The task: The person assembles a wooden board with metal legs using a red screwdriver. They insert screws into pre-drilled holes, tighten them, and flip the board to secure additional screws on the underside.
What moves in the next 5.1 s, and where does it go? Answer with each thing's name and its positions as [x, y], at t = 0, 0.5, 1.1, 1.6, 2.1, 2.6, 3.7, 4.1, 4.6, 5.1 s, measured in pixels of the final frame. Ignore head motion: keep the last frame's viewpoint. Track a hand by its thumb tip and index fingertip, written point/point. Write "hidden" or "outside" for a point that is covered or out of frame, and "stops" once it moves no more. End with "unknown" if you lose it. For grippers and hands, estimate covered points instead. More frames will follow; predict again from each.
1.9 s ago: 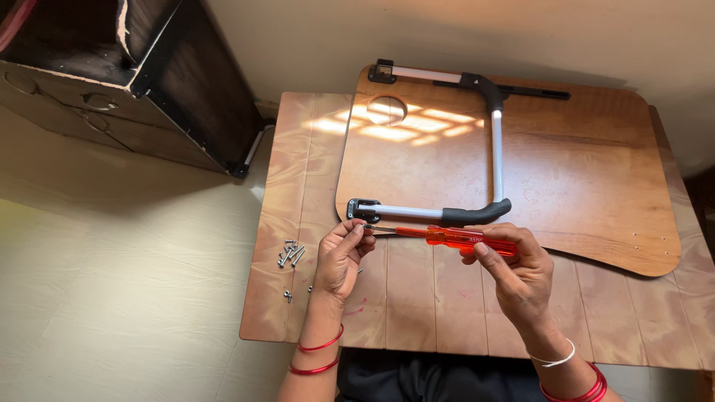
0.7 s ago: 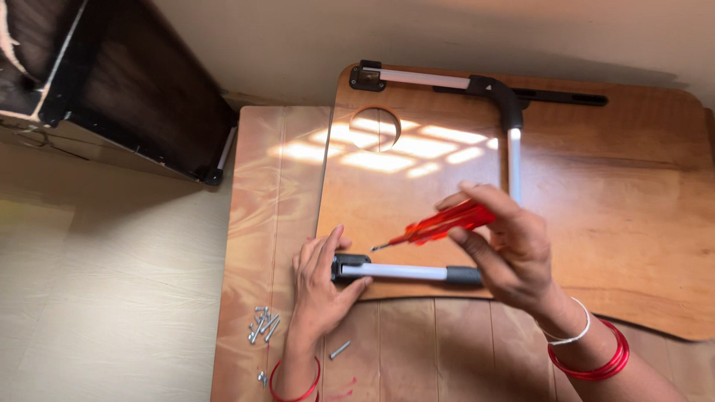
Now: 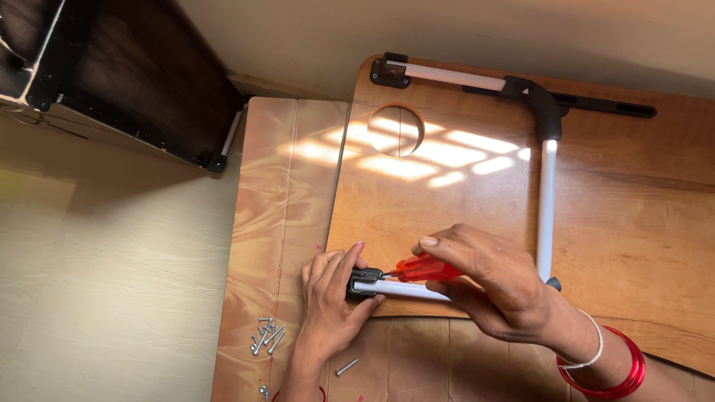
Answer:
red screwdriver: [422, 268] [399, 293] [377, 310] [382, 283] [370, 278] [370, 302] [367, 303] [366, 303] [365, 284] [369, 289]
small silver screw: [382, 275] [372, 302] [354, 330] [358, 319] hidden hidden hidden hidden hidden hidden
left hand: [382, 299]/[361, 241] [382, 301]/[364, 251] [385, 297]/[366, 260] [382, 296]/[365, 264] [384, 297]/[370, 267] [381, 289]/[370, 262] [380, 283]/[367, 263] [376, 281]/[364, 261] [377, 290]/[351, 262] [383, 282]/[361, 264]
right hand: [429, 287]/[425, 240] [417, 300]/[390, 259] [367, 304]/[364, 275] [362, 263]/[387, 244] [354, 279]/[373, 258] [379, 299]/[353, 285] [315, 274]/[359, 275] [386, 300]/[353, 286] [339, 257]/[392, 256] [385, 274]/[351, 263]

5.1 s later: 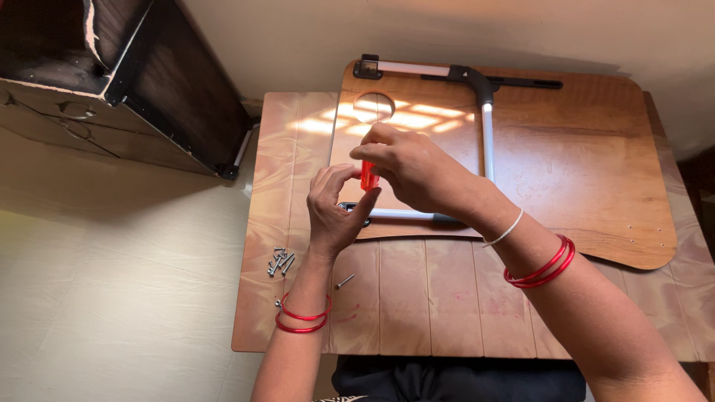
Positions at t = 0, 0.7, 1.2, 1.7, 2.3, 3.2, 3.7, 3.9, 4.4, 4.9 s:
red screwdriver: [369, 176] [367, 182] [372, 187] [377, 192] hidden hidden [357, 200] [362, 203] [371, 204] hidden
left hand: [379, 187]/[362, 176] [381, 186]/[372, 172] [371, 180]/[363, 178] [388, 197]/[376, 194] [382, 179]/[378, 168] [380, 177]/[380, 173] [384, 197]/[385, 183] [373, 187]/[374, 187] [391, 194]/[384, 192] [376, 192]/[374, 191]
right hand: [378, 166]/[356, 156] [378, 176]/[345, 164] [357, 175]/[365, 167] [339, 182]/[329, 180] [326, 159]/[326, 165] [341, 135]/[339, 152] [366, 192]/[361, 187] [364, 189]/[365, 181] [380, 199]/[377, 197] [366, 192]/[352, 182]

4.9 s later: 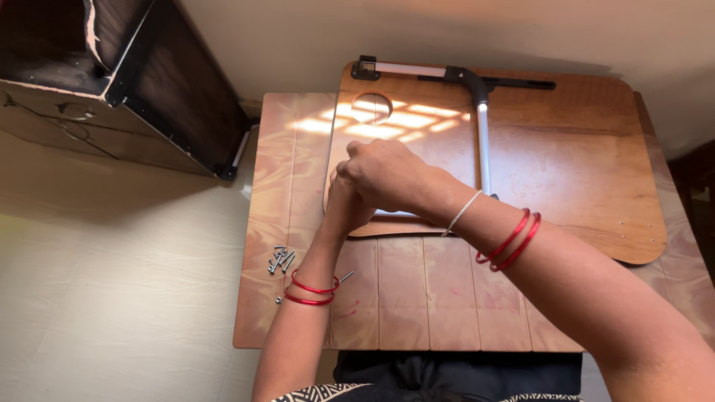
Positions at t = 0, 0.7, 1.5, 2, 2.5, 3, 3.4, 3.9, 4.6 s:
red screwdriver: hidden hidden hidden hidden hidden hidden [382, 176] [364, 178] [368, 165]
left hand: [373, 187]/[371, 186] [377, 217]/[365, 199] [380, 221]/[369, 197] [381, 219]/[365, 203] [381, 215]/[362, 198] [381, 216]/[362, 206] [377, 206]/[366, 199] [371, 202]/[365, 204] [380, 218]/[363, 195]
right hand: [363, 186]/[350, 176] [366, 179]/[366, 173] [363, 183]/[373, 177] [363, 177]/[370, 177] [358, 171]/[363, 174] [365, 169]/[362, 168] [372, 157]/[374, 139] [343, 178]/[328, 176] [335, 165]/[338, 169]

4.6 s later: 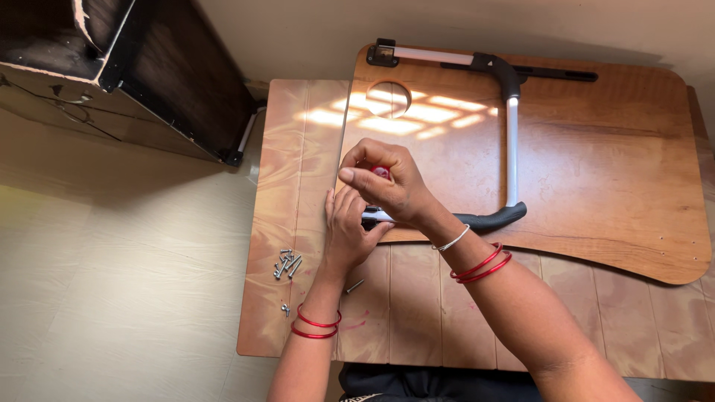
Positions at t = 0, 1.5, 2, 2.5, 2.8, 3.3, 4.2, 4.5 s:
red screwdriver: [381, 175] [383, 170] [385, 175] [407, 194] [404, 200] [405, 196] [376, 193] [385, 216]
left hand: [392, 225]/[374, 201] [388, 221]/[370, 197] [366, 208]/[356, 191] [349, 201]/[352, 197] [349, 200]/[352, 196] [349, 200]/[351, 196] [379, 213]/[373, 204] [386, 216]/[379, 202]
right hand: [344, 175]/[348, 178] [356, 143]/[363, 159] [350, 176]/[373, 172] [377, 191]/[393, 182] [375, 198]/[390, 190] [377, 193]/[392, 189] [344, 202]/[371, 195] [357, 214]/[334, 184]

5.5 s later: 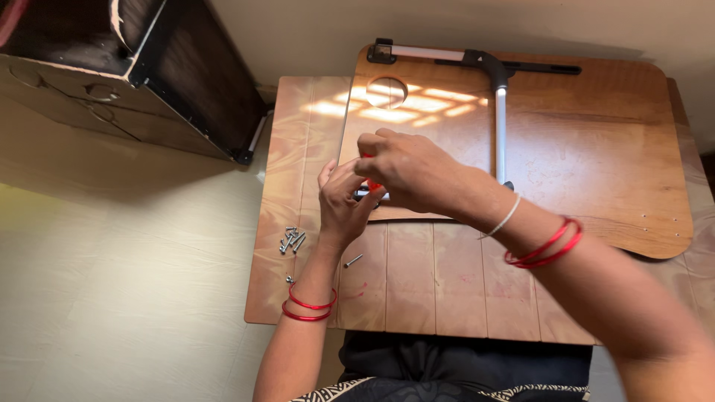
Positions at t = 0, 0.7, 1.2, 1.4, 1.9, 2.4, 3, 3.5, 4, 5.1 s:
right hand: [379, 199]/[370, 179] [365, 184]/[366, 175] [373, 186]/[389, 163] [373, 185]/[392, 165] [383, 196]/[381, 176] [364, 182]/[379, 166] [379, 197]/[386, 175] [364, 178]/[371, 168] [377, 170]/[387, 158] [356, 164]/[385, 162]

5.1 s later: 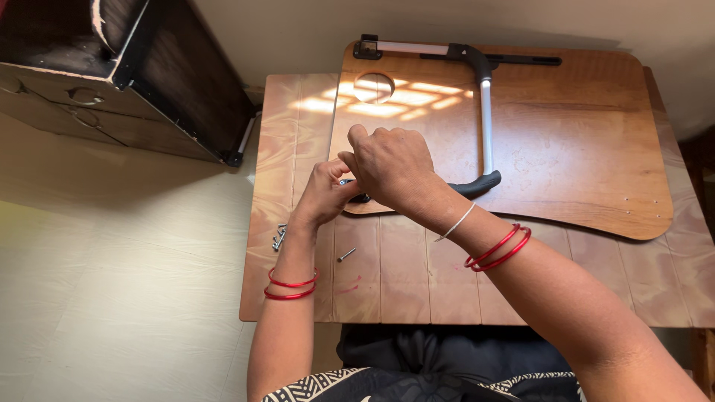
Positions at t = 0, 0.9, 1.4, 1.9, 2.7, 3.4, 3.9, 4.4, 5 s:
red screwdriver: hidden [359, 157] [333, 163] [335, 163] [334, 177] [329, 183] [337, 177] [335, 180] [333, 183]
left hand: [372, 181]/[370, 180] [353, 210]/[330, 176] [354, 215]/[333, 190] [354, 215]/[337, 190] [353, 215]/[337, 191] [351, 211]/[339, 192] [350, 212]/[339, 196] stops
right hand: [342, 157]/[371, 154] [342, 160]/[353, 131] [321, 172]/[326, 145] [321, 171]/[326, 146] [323, 165]/[338, 150] [316, 176]/[315, 158] [330, 172]/[327, 145] [315, 180]/[335, 167] [339, 183]/[321, 172]

